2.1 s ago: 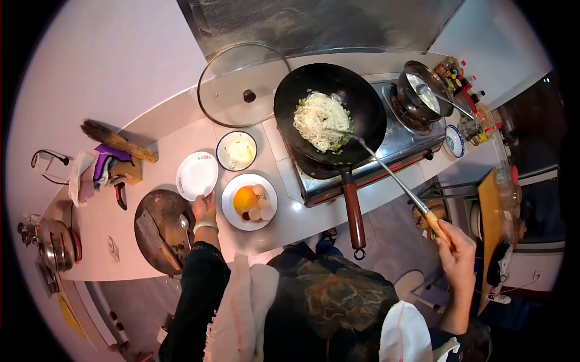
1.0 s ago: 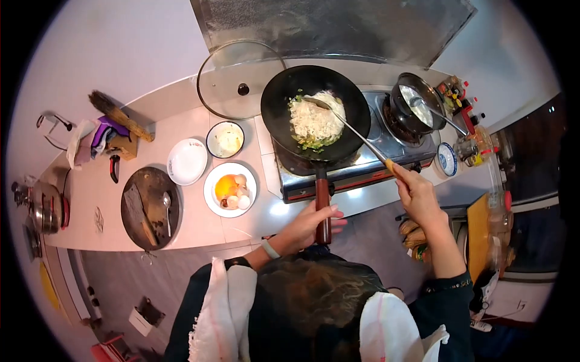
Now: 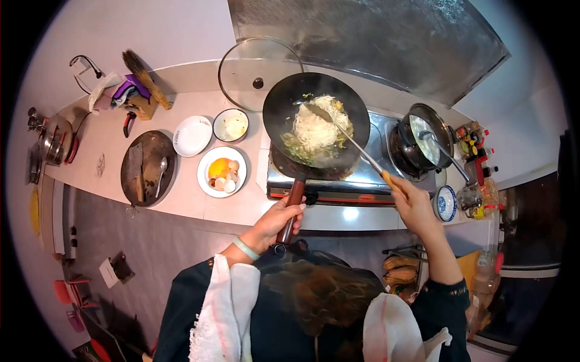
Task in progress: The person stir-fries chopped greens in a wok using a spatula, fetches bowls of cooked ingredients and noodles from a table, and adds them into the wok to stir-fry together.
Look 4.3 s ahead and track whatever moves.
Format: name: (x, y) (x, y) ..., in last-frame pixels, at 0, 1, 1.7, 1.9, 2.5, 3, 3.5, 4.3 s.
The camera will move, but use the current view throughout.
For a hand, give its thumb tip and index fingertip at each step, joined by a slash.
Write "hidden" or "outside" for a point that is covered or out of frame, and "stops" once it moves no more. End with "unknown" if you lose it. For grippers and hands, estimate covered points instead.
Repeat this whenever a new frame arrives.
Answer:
metal spatula with wooden handle: (357, 147) (355, 133) (379, 141) (392, 135) (346, 146) (364, 147) (369, 157) (353, 153)
right hand: (396, 192)/(393, 178) (392, 153)/(386, 152) (432, 177)/(428, 160) (438, 152)/(435, 148) (381, 173)/(377, 179) (399, 187)/(398, 176) (423, 199)/(417, 181) (403, 192)/(397, 172)

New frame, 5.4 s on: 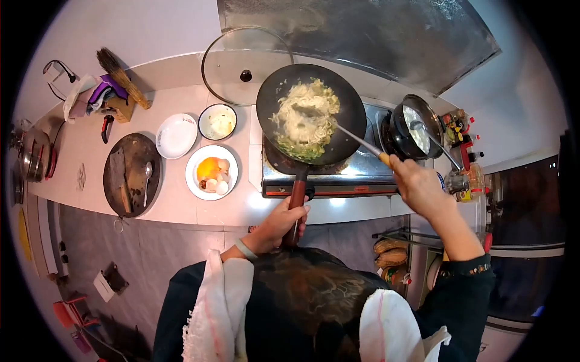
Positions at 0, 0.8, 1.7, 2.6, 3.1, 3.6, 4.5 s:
metal spatula with wooden handle: (359, 140) (365, 135) (367, 147) (357, 104) (370, 147) (346, 159) (339, 165)
right hand: (401, 179)/(394, 162) (407, 180)/(407, 163) (399, 199)/(400, 182) (402, 118)/(396, 118) (438, 184)/(425, 163) (399, 199)/(390, 179) (385, 215)/(384, 194)

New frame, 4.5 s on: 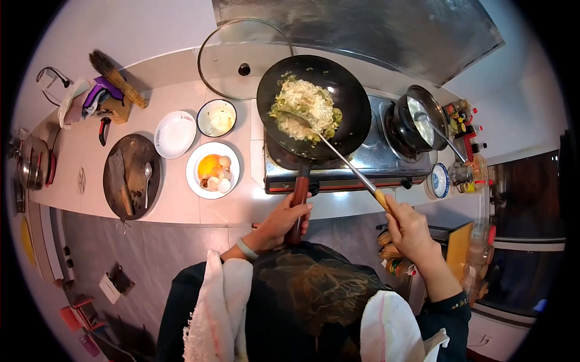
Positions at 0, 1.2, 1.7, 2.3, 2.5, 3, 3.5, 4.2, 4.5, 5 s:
metal spatula with wooden handle: (344, 161) (356, 158) (364, 157) (371, 155) (362, 153) (361, 152) (370, 149) (375, 163) (378, 153) (353, 138)
black wok with red-brown handle: (314, 109) (316, 109) (317, 109) (317, 109) (317, 109) (317, 109) (317, 108) (335, 110) (322, 106) (318, 105)
right hand: (392, 212)/(391, 191) (392, 210)/(393, 193) (397, 206)/(397, 188) (406, 207)/(408, 187) (394, 204)/(396, 184) (397, 209)/(400, 189) (396, 202)/(397, 183) (396, 204)/(395, 189) (406, 201)/(404, 184) (390, 187)/(391, 168)

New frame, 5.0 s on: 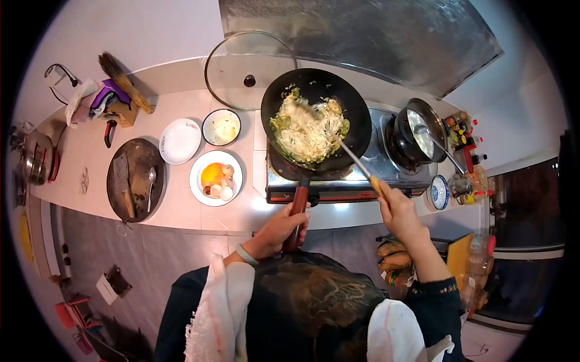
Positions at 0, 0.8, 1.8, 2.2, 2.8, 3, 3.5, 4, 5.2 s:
metal spatula with wooden handle: (349, 153) (349, 152) (365, 111) (360, 114) (352, 96) (352, 109) (400, 135) (359, 148) (358, 173)
right hand: (384, 200)/(384, 182) (379, 201)/(379, 184) (407, 120)/(403, 122) (423, 129)/(413, 117) (404, 105)/(402, 100) (407, 114)/(400, 103) (460, 158)/(452, 143) (407, 188)/(400, 172) (417, 208)/(411, 194)

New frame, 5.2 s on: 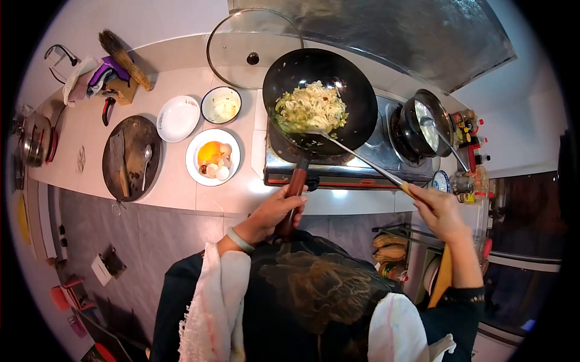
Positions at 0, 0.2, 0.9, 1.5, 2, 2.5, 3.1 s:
metal spatula with wooden handle: (361, 158) (356, 141) (368, 145) (365, 140) (345, 148) (359, 153) (358, 164)
right hand: (419, 201)/(414, 186) (401, 189)/(399, 173) (406, 191)/(405, 177) (394, 195)/(395, 180) (376, 197)/(377, 181) (396, 205)/(397, 190) (398, 217)/(399, 201)

